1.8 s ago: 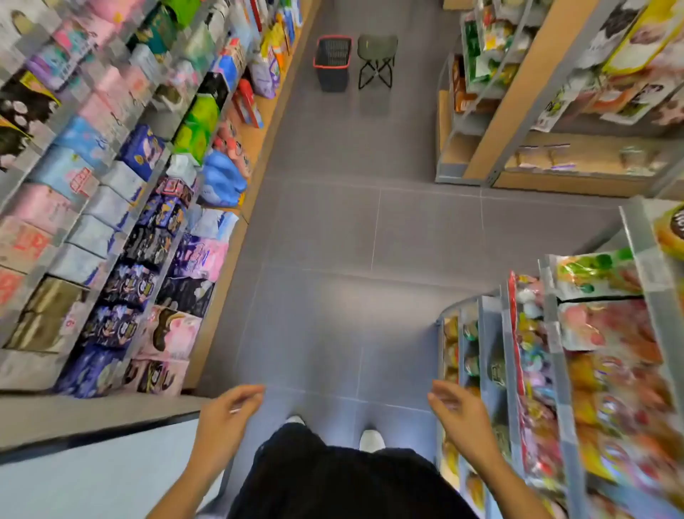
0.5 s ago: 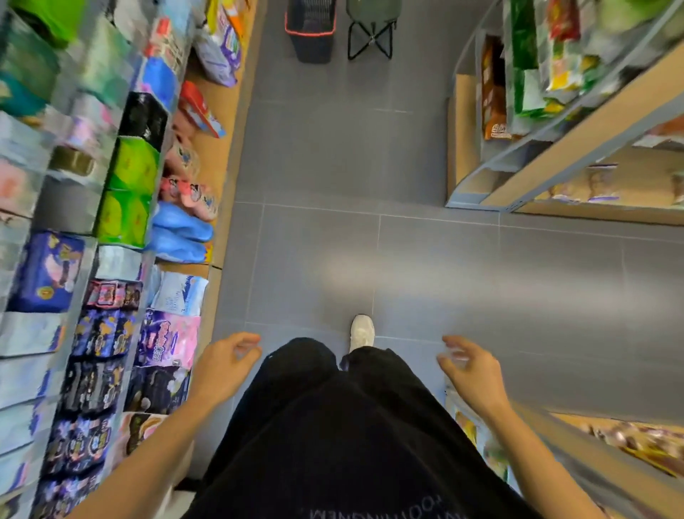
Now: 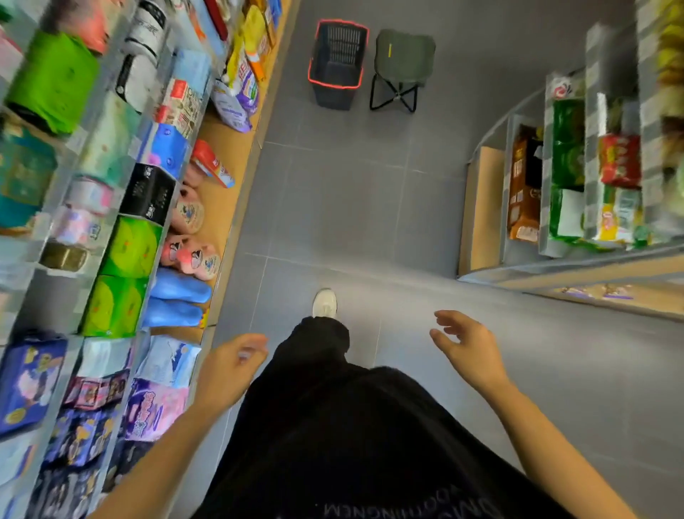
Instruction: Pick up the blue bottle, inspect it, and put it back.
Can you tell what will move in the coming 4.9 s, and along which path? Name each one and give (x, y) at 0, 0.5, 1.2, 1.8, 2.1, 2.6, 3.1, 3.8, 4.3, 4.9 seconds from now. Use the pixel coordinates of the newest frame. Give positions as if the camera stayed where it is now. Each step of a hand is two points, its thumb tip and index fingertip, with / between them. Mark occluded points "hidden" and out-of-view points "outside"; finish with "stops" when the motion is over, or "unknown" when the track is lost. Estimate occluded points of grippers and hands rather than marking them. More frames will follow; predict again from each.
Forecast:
small blue detergent bottle with white cap: hidden (268, 1) (268, 1) (268, 1) (268, 1) (268, 1) (270, 5) outside outside outside
left hand: (261, 352)/(267, 341) (307, 132)/(313, 123) outside outside outside outside (301, 13)/(299, 15) outside outside outside
right hand: (433, 332)/(435, 316) (449, 175)/(451, 168) outside outside outside outside (270, 4)/outside outside outside (327, 0)/outside

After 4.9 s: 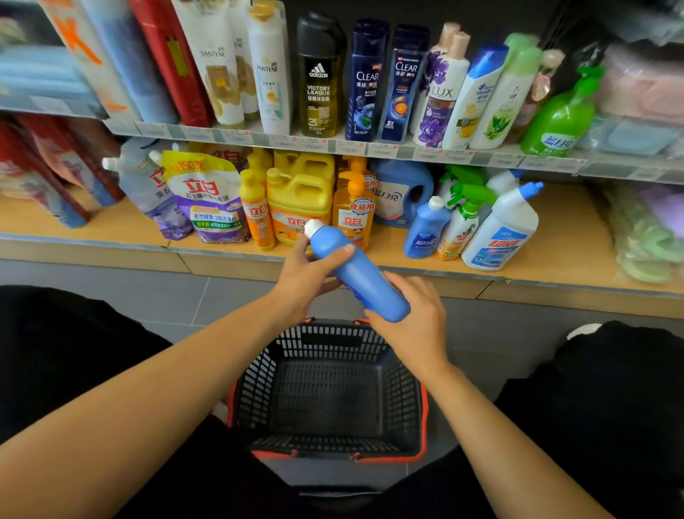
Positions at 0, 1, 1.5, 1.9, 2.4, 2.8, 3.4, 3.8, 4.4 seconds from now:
small blue detergent bottle with white cap: (358, 272) (345, 282) (355, 284) (355, 269) (359, 279) (362, 258) (355, 285) (356, 289) (359, 293)
left hand: (351, 248)/(334, 237) (341, 307)/(334, 269) (341, 268)/(346, 282) (366, 272)/(352, 252) (340, 265)/(348, 244) (341, 293)/(338, 277) (348, 296)/(350, 260) (340, 262)/(342, 262) (330, 249)/(338, 234)
right hand: (369, 312)/(383, 276) (369, 293)/(359, 279) (347, 311)/(361, 274) (352, 297)/(366, 253) (363, 281)/(367, 254) (380, 249)/(386, 238) (356, 305)/(355, 260) (353, 306)/(354, 274) (353, 303)/(359, 282)

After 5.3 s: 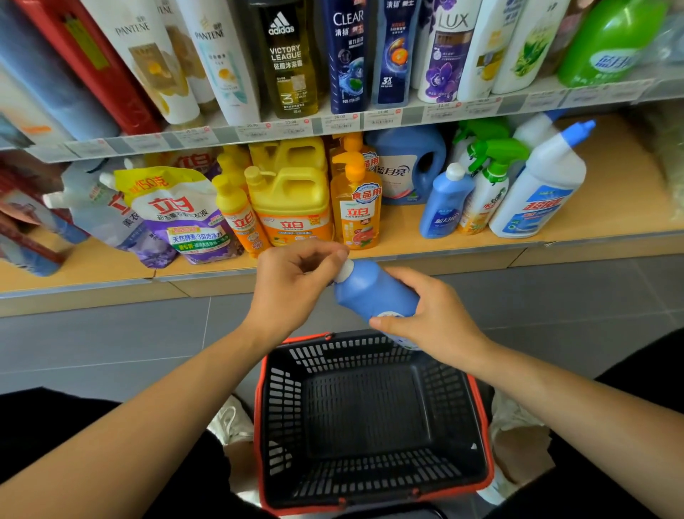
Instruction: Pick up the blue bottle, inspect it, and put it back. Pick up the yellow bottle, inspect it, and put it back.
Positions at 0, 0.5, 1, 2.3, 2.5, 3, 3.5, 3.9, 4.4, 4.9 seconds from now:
small blue detergent bottle with white cap: (379, 300) (383, 300) (375, 317) (387, 274) (377, 280) (385, 279) (381, 281) (383, 268) (394, 294) (396, 301)
left hand: (336, 253)/(344, 252) (348, 255)/(355, 243) (349, 260)/(359, 234) (371, 291)/(368, 266) (384, 307)/(363, 259) (361, 291)/(360, 259) (373, 322)/(365, 286) (342, 282)/(341, 243) (353, 195)/(347, 142) (365, 190)/(360, 168)
right hand: (372, 319)/(375, 278) (372, 320)/(376, 280) (372, 321)/(365, 291) (398, 273)/(416, 226) (399, 273)/(396, 246) (402, 277)/(410, 239) (407, 257)/(408, 237) (389, 257)/(387, 216) (401, 300)/(393, 279) (404, 305)/(402, 286)

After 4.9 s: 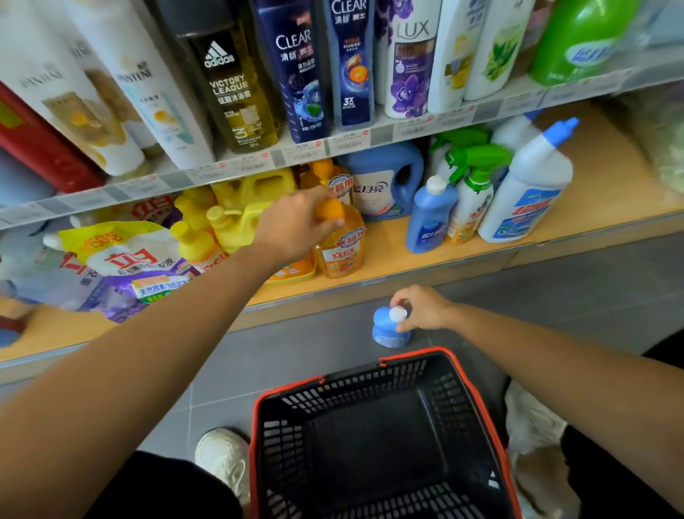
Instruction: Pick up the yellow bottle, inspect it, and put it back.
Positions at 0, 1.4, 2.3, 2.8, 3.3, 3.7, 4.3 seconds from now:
small blue detergent bottle with white cap: (391, 326) (408, 384) stops
yellow-orange dish soap pump bottle: (340, 238) (358, 325) (366, 375) (364, 369) (380, 347) (371, 361) (372, 349)
left hand: (342, 219)/(332, 195) (348, 329)/(351, 312) (338, 296)/(350, 253) (351, 308)/(340, 254) (354, 317)/(350, 291) (318, 281)/(322, 247) (300, 268)/(307, 248)
right hand: (400, 331)/(395, 310) (365, 363)/(349, 277) (387, 360)/(356, 291) (377, 366)/(360, 290) (369, 368)/(355, 283) (382, 355)/(366, 281) (388, 340)/(372, 272)

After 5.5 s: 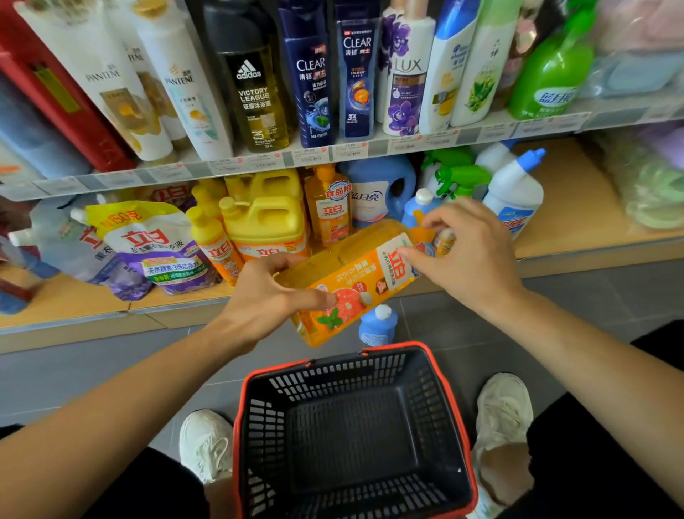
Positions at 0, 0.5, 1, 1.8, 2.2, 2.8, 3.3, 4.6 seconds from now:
yellow-orange dish soap pump bottle: (355, 280) (365, 324) (344, 309) (348, 298) (350, 302) (319, 308) (339, 305) (345, 272)
left hand: (333, 300)/(316, 268) (359, 344)/(353, 282) (329, 267)/(330, 284) (338, 299)/(347, 267) (324, 286)/(336, 270) (328, 288)/(312, 268) (305, 268)/(314, 245) (335, 315)/(303, 272)
right hand: (400, 250)/(424, 228) (368, 348)/(353, 294) (360, 333)/(359, 273) (354, 323)/(364, 272) (356, 319)/(369, 273) (354, 334)/(359, 275) (361, 311)/(370, 268) (393, 273)/(395, 184)

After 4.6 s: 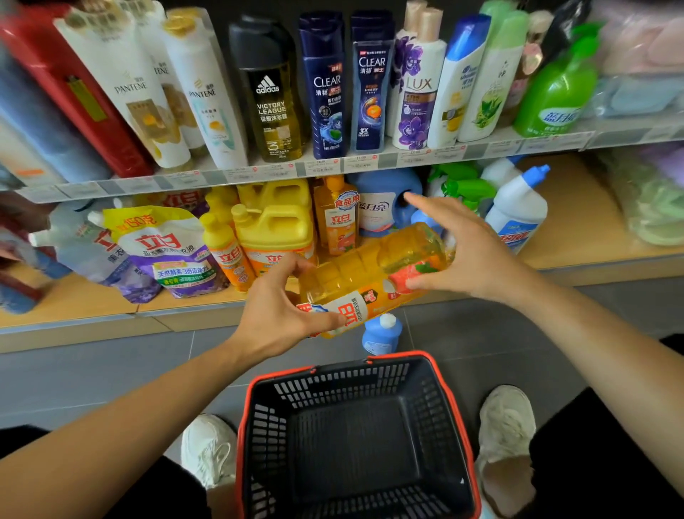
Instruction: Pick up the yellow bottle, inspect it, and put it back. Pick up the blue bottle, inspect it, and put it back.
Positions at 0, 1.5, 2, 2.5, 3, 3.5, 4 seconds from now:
yellow-orange dish soap pump bottle: (369, 278) (314, 309) (340, 316) (324, 328) stops
small blue detergent bottle with white cap: (424, 219) (424, 219) (421, 230) (381, 245) (365, 236) (380, 231) (377, 247)
left hand: (345, 321)/(314, 278) (320, 313)/(299, 304) (327, 335)/(318, 316) (343, 311)/(330, 269) (362, 295)/(348, 268) (363, 286)/(368, 274) (338, 253)/(339, 224)
right hand: (402, 282)/(406, 196) (419, 233)/(441, 196) (427, 235)/(420, 225) (386, 238)/(389, 228) (388, 208)/(388, 200) (377, 234)/(371, 210) (360, 281)/(360, 234)

